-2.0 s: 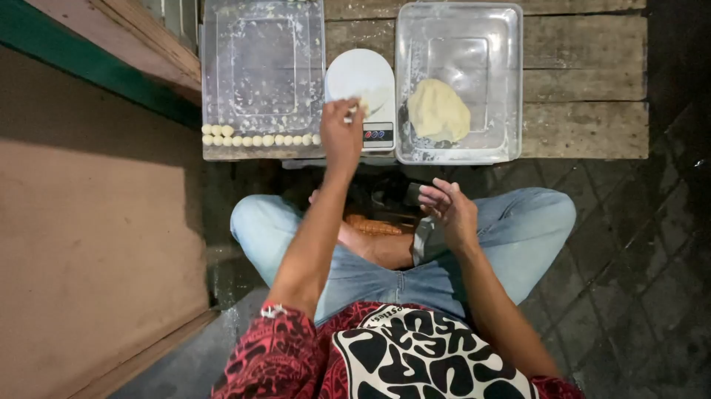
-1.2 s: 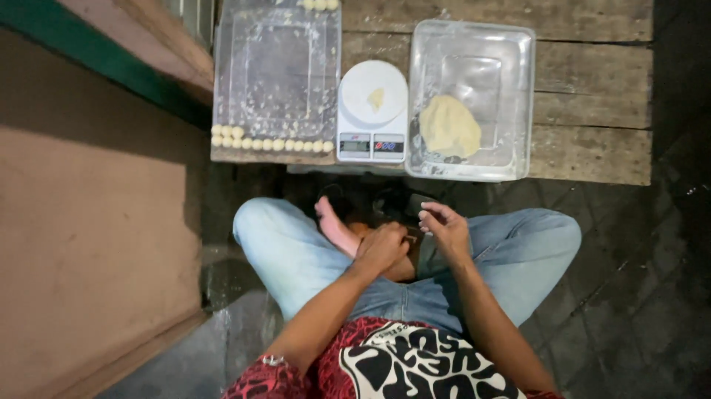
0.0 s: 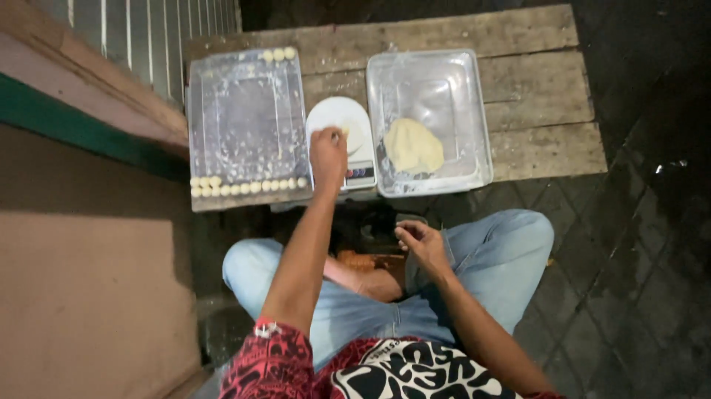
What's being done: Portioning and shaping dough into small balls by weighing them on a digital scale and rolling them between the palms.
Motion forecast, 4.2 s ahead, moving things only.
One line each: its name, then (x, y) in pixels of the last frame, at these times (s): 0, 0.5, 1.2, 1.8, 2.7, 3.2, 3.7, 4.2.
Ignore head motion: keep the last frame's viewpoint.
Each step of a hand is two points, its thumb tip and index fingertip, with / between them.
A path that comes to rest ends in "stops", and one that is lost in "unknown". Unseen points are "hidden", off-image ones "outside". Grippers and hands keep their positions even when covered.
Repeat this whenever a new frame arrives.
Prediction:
small dough ball: (343, 134) (397, 235) (395, 244) hidden hidden hidden hidden hidden
left hand: (343, 137)/(341, 135) (396, 238)/(391, 224) (389, 238)/(390, 235) (395, 225)/(416, 217) (384, 249)/(404, 230) (341, 290)/(329, 226) (372, 276)/(351, 244) (369, 242)/(369, 242)
right hand: (397, 232)/(399, 227) (398, 241)/(403, 231) (396, 252)/(402, 230) (390, 226)/(388, 187) (362, 257)/(345, 211) (344, 244)/(333, 205) (365, 264)/(359, 220) (363, 232)/(361, 194)

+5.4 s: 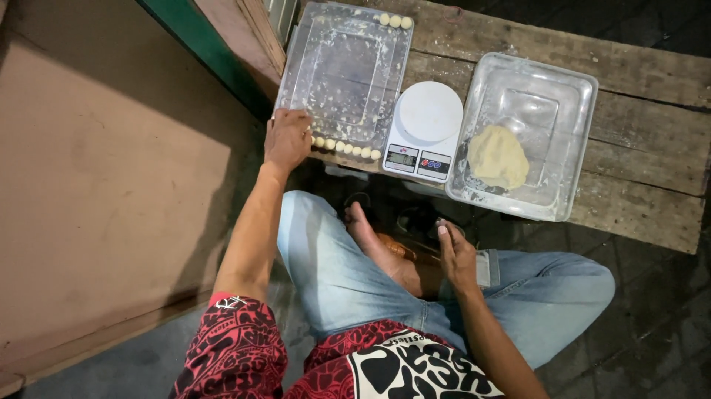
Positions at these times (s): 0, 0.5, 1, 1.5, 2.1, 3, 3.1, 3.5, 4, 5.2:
small dough ball: hidden hidden hidden hidden hidden (534, 196) (534, 198) (479, 211) (433, 154) (435, 122)
left hand: (312, 133)/(312, 125) (306, 130)/(310, 119) (306, 131)/(312, 116) (451, 219)/(463, 200) (477, 215)/(474, 214) (482, 213)/(486, 216) (486, 207)/(491, 207) (489, 227)/(480, 204) (435, 159)/(432, 153) (423, 262)/(425, 252)
right hand: (441, 230)/(439, 221) (444, 231)/(441, 221) (442, 233)/(440, 224) (505, 196)/(522, 186) (505, 187)/(517, 173) (535, 193)/(543, 192) (536, 192)/(542, 191) (524, 224)/(505, 207) (506, 232)/(478, 220) (453, 210)/(459, 202)

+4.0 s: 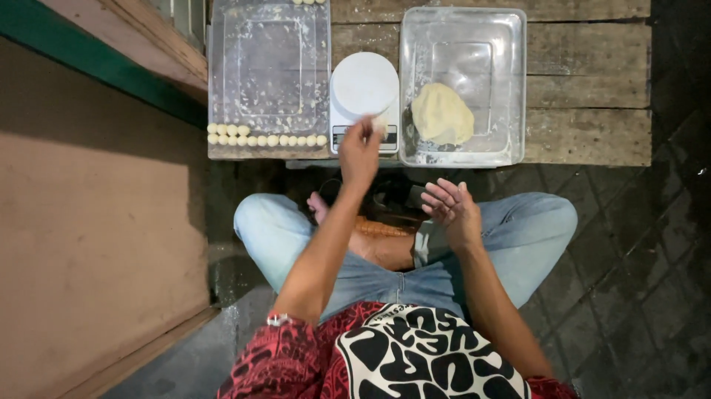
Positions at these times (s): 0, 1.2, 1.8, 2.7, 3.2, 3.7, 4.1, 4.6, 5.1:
small dough ball: (378, 125) (373, 94) (379, 88) hidden hidden hidden hidden hidden hidden
left hand: (381, 130)/(377, 125) (398, 234)/(398, 223) (403, 222)/(403, 216) (383, 201)/(397, 189) (360, 200)/(403, 175) (389, 220)/(396, 195) (365, 221)/(379, 184) (410, 236)/(413, 224) (321, 191)/(373, 164)
right hand: (468, 185)/(441, 180) (413, 176)/(417, 167) (378, 98)/(377, 80) (369, 198)/(366, 169) (360, 234)/(352, 185) (370, 219)/(360, 172) (364, 218)/(362, 173) (366, 218)/(360, 169) (347, 236)/(343, 184)

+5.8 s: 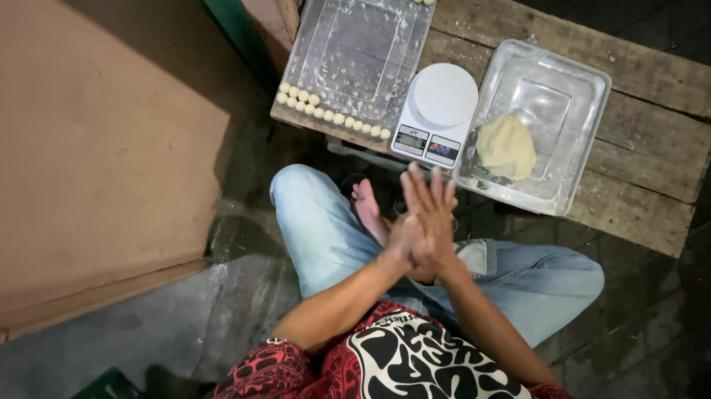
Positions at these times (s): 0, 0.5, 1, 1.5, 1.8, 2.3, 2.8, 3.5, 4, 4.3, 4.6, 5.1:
small dough ball: hidden (377, 173) (325, 98) (326, 102) (327, 104) stops
small dough ball: hidden hidden hidden hidden hidden hidden hidden hidden hidden (511, 185) (518, 196) (492, 185)
left hand: (422, 197)/(436, 183) (390, 175)/(384, 162) (331, 105)/(327, 89) (329, 108)/(329, 105) (331, 110)/(328, 106) (438, 186)/(446, 170) (474, 193)/(474, 189) (474, 187)/(469, 186) (479, 184)/(474, 187) (477, 184)/(472, 188) (478, 184)/(474, 186) (493, 196)/(493, 177)
right hand: (408, 214)/(410, 173) (448, 218)/(452, 198) (450, 213)/(445, 203) (453, 215)/(444, 207) (451, 215)/(446, 208) (493, 178)/(514, 167) (505, 169)/(518, 161) (508, 160)/(526, 158) (515, 175)/(520, 172) (509, 184)/(519, 184) (516, 190)/(524, 191) (530, 201)/(511, 185)

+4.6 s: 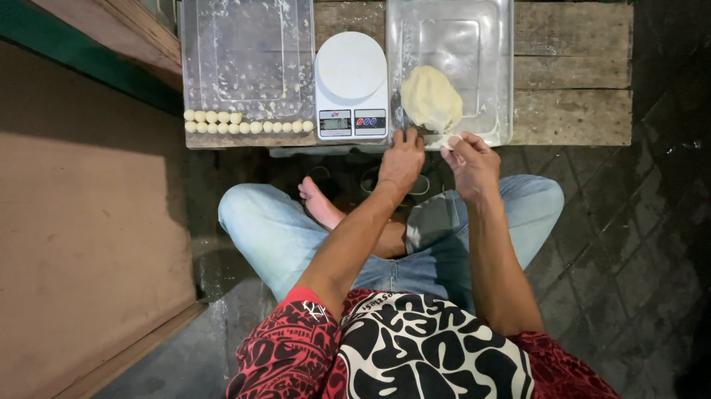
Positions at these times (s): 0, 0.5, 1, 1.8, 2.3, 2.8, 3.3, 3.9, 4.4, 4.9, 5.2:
small dough ball: (453, 141) (424, 138) (356, 67) (355, 73) (355, 73) (355, 73) (355, 73) (356, 70) (358, 73) (394, 195) (386, 187)
tiny dough scrap: hidden hidden hidden hidden (448, 129) (408, 169) (405, 172) hidden hidden hidden hidden
left hand: (416, 140)/(414, 143) (429, 149)/(423, 130) (354, 71)/(354, 66) (389, 211)/(390, 199) (389, 209)/(392, 200) (406, 189)/(399, 169) (401, 171)/(398, 169) (351, 72)/(353, 73) (358, 81)/(361, 77) (395, 202)/(393, 189) (376, 185)/(378, 180)
right hand: (450, 134)/(459, 132) (465, 142)/(446, 130) (430, 169)/(420, 162) (431, 137)/(451, 129) (446, 128)/(453, 127) (420, 168)/(416, 163) (433, 173)/(414, 176) (432, 175)/(410, 177) (420, 179)/(414, 172) (398, 195)/(401, 186) (393, 186)/(395, 179)

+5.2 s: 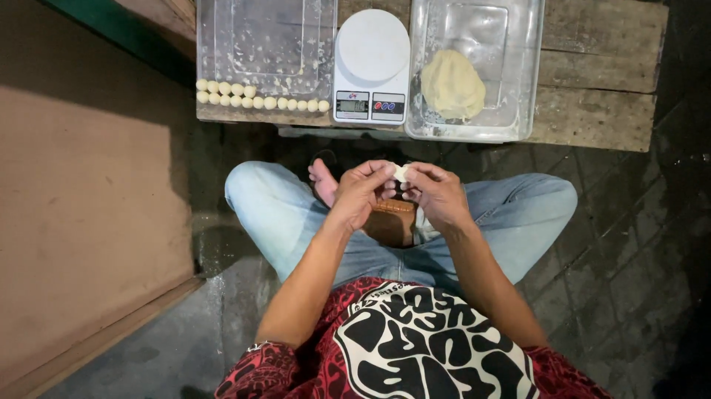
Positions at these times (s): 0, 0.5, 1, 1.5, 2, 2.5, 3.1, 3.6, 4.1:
small dough ball: (401, 173) hidden hidden hidden hidden hidden hidden (284, 123) (261, 80)
left hand: (391, 170)/(392, 166) (388, 165)/(401, 152) (392, 185)/(415, 178) (381, 204)/(382, 170) (406, 195)/(414, 174) (329, 162)/(390, 128) (393, 180)/(392, 167) (299, 122)/(293, 110) (272, 89)/(262, 71)
right hand: (408, 173)/(409, 166) (387, 185)/(389, 176) (389, 210)/(382, 147) (372, 200)/(371, 149) (379, 188)/(373, 132) (363, 212)/(356, 153) (393, 155)/(400, 118) (411, 201)/(418, 175) (405, 193)/(409, 173)

